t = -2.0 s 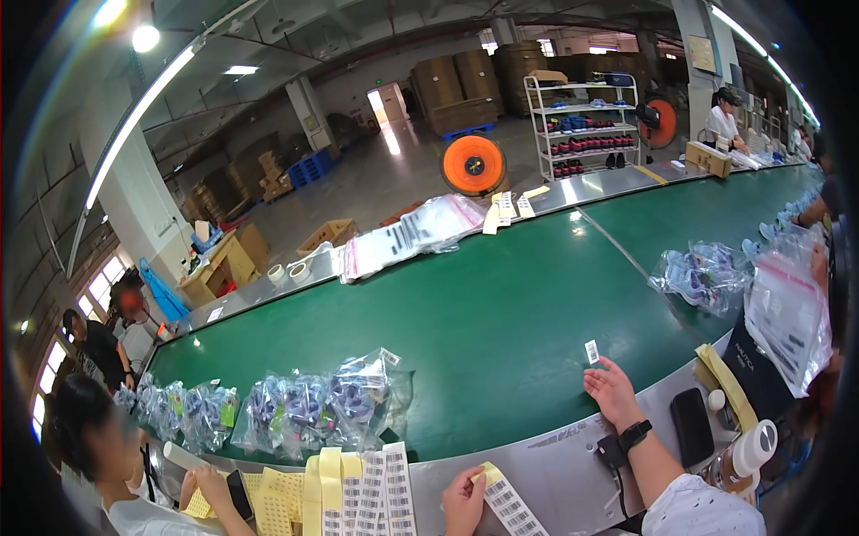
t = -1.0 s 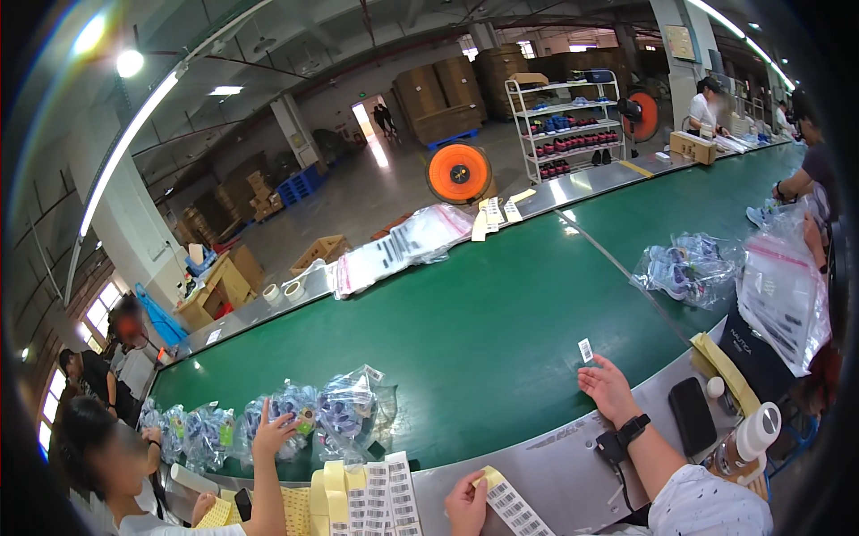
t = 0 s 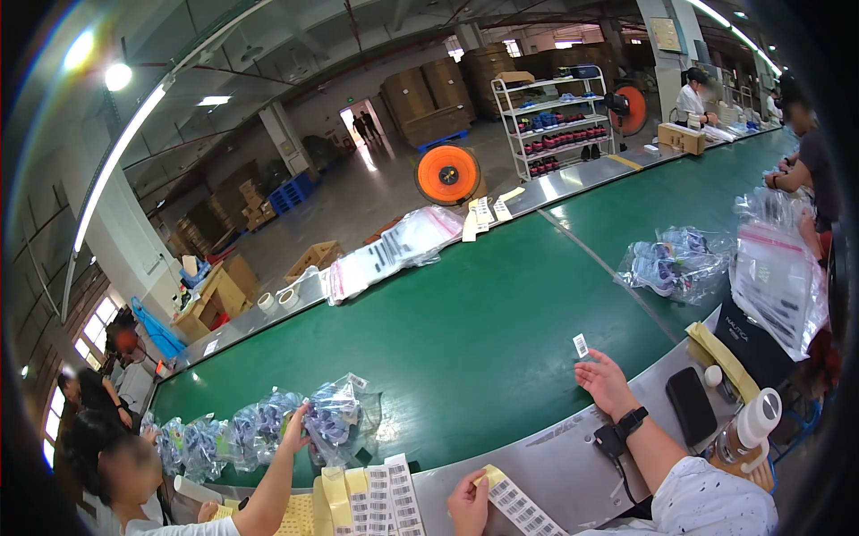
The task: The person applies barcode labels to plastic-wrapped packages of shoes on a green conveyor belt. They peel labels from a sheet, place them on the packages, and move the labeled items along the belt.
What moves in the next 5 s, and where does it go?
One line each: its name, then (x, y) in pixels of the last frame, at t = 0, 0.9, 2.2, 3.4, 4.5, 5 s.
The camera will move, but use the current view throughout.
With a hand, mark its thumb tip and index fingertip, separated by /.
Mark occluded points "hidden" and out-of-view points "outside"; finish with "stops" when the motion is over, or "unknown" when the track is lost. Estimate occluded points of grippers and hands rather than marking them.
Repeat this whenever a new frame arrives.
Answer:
small white barcode label: (580, 344) (582, 345) hidden (556, 279) (491, 302) (491, 291)
bagged pair of blue shoes: (675, 264) (675, 264) (645, 277) (500, 372) (500, 372) (470, 388)
right hand: (592, 362)/(589, 350) (592, 363)/(589, 350) (623, 290)/(622, 266) (568, 314)/(574, 291) (506, 332)/(506, 312) (504, 308)/(508, 292)

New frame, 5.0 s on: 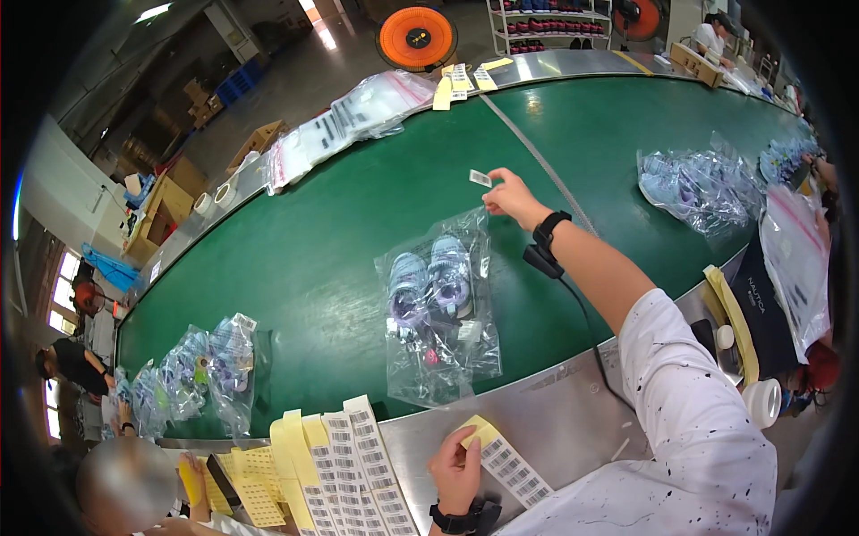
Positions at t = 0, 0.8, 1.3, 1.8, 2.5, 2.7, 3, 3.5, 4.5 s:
barcode label strip with yellow backing: (507, 462) (505, 464) (501, 465) (493, 458) (496, 472) (491, 455) (491, 466) (473, 475) (482, 486)
small white barcode label: (481, 178) (476, 230) (446, 244) (325, 280) stops
bagged pair of blue shoes: (438, 306) (422, 312) (409, 317) (384, 337) (296, 347) stops
bagged pair of blue shoes: (685, 188) (685, 188) (685, 188) (685, 188) (657, 193) (661, 197) (493, 276) (396, 331) (396, 331)
left hand: (475, 441)/(473, 430) (472, 439)/(469, 428) (467, 442)/(464, 432) (481, 440)/(475, 427) (466, 443)/(460, 430) (471, 433)/(467, 421) (447, 434)/(444, 419) (448, 467)/(443, 449) (468, 469)/(457, 450)
right hand: (483, 198)/(488, 177) (481, 220)/(487, 218) (467, 229)/(467, 237) (426, 313)/(421, 267) (635, 211)/(634, 201) (647, 220)/(646, 211) (502, 277)/(488, 252) (480, 457)/(485, 456) (487, 455)/(485, 451)

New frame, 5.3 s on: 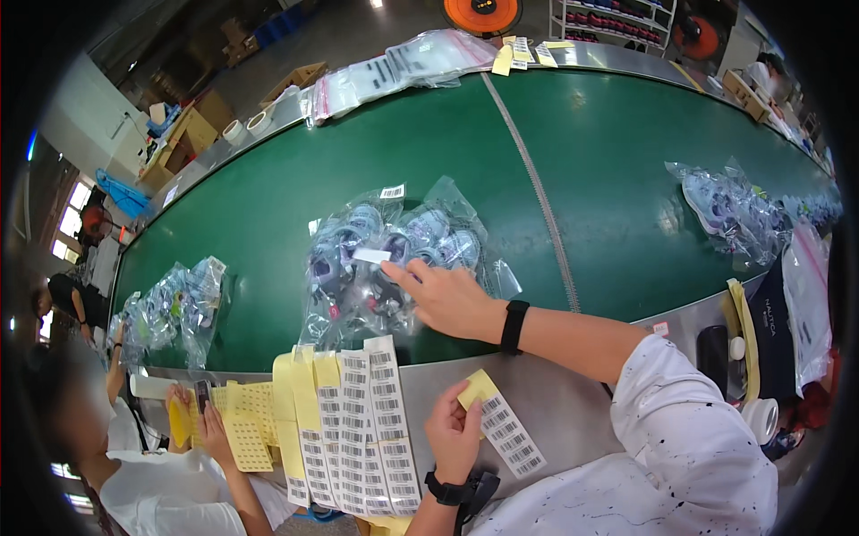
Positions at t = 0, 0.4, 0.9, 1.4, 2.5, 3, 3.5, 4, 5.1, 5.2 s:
barcode label strip with yellow backing: (502, 425) (505, 427) (502, 434) (511, 435) (518, 433) (504, 426) (555, 429) (546, 426) (556, 421) (564, 421)
small white barcode label: (372, 256) (518, 128) (505, 153) (505, 161) (499, 199) stops
bagged pair of blue shoes: (444, 247) (463, 246) (458, 255) (457, 258) (480, 258) stops
bagged pair of blue shoes: (722, 210) (722, 210) (722, 210) (722, 210) (702, 202) (603, 229) stops
left hand: (477, 403)/(467, 384) (483, 405)/(473, 385) (477, 411)/(472, 395) (494, 414)/(490, 400) (497, 390)/(497, 378) (480, 398)/(474, 381) (538, 403)/(533, 389) (532, 403)/(521, 382) (541, 401)/(532, 381) (550, 404)/(537, 378)
right hand: (426, 305)/(396, 266) (556, 191)/(551, 146) (485, 168)/(485, 172) (476, 183)/(477, 182) (674, 218)/(670, 208) (515, 419)/(516, 414) (568, 395)/(567, 386) (568, 409)/(564, 397) (570, 399)/(569, 390) (574, 393)/(581, 389)

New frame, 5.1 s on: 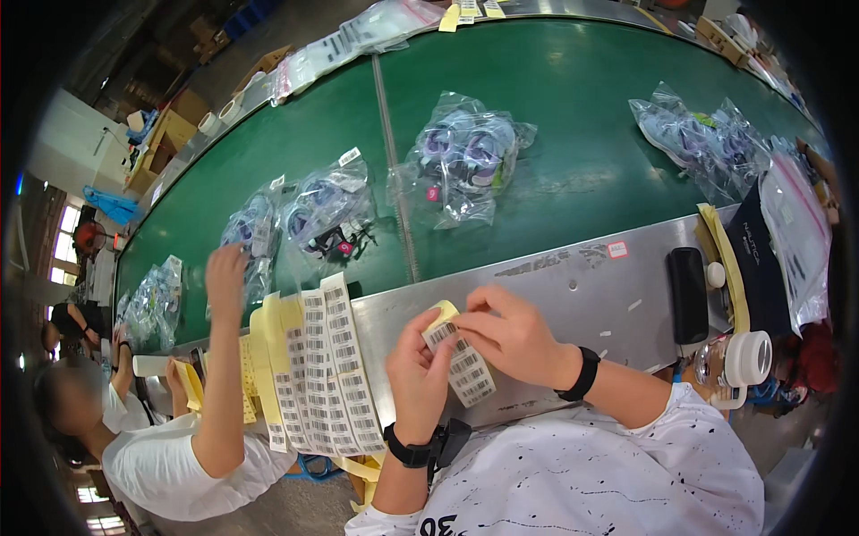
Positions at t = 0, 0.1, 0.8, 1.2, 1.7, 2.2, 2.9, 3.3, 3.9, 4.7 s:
barcode label strip with yellow backing: (462, 359) (471, 359) (458, 357) (462, 360) (465, 362) (464, 360) (433, 353) (421, 342) (431, 369) (433, 344)
small white barcode label: (442, 332) (446, 336) (555, 109) (562, 83) (531, 127) (279, 210) stops
small white barcode label: hidden hidden hidden hidden hidden hidden hidden hidden (443, 325) (477, 245)
bagged pair of blue shoes: (463, 158) (463, 158) (455, 169) (464, 173) (453, 176) (423, 171) stops
bagged pair of blue shoes: (682, 137) (682, 137) (682, 137) (682, 137) (682, 137) (682, 137) (554, 143) (458, 196) stops
left hand: (447, 338)/(436, 317) (460, 342)/(444, 314) (428, 336)/(412, 316) (433, 340)/(418, 321) (439, 342)/(425, 322) (439, 338)/(427, 318) (418, 339)/(405, 320) (405, 336)/(397, 313) (420, 350)/(415, 330) (418, 344)/(392, 315)
right hand: (472, 334)/(466, 323) (474, 326)/(478, 321) (529, 142)/(553, 123) (559, 128)/(566, 103) (535, 130)/(545, 130) (553, 134)/(566, 127) (549, 159)/(546, 153) (451, 329)/(444, 322) (438, 338)/(433, 330) (498, 221)/(502, 216)

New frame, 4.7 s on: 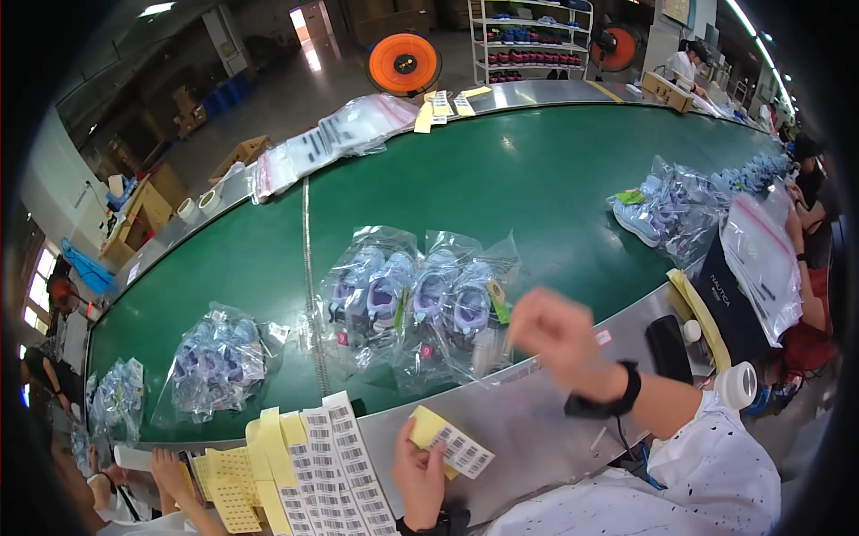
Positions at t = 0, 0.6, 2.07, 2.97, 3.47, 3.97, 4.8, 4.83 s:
barcode label strip with yellow backing: (452, 444) (447, 446) (444, 446) (442, 441) (422, 472) (433, 484) (398, 479) (398, 481)
small white barcode label: (486, 351) (445, 166) (480, 233) hidden hidden hidden hidden hidden
small white barcode label: hidden hidden hidden hidden (426, 465) (435, 484) (510, 197) (515, 205)
bagged pair of blue shoes: (458, 303) (446, 302) (402, 309) stops
bagged pair of blue shoes: (664, 212) (664, 212) (664, 212) (507, 260) (472, 312) (472, 312) (458, 315) (459, 317)
left hand: (438, 446)/(408, 423) (431, 442)/(405, 423) (431, 443)/(408, 423) (418, 427)/(403, 408) (426, 470)/(420, 454) (419, 478)/(397, 451) (385, 473)/(372, 459) (384, 474)/(371, 460)
right hand: (514, 333)/(516, 327) (447, 212)/(454, 180) (541, 198)/(534, 174) (518, 245)/(504, 213) (447, 465)/(449, 461) (472, 462)/(474, 459) (510, 248)/(514, 211) (518, 250)/(521, 212)

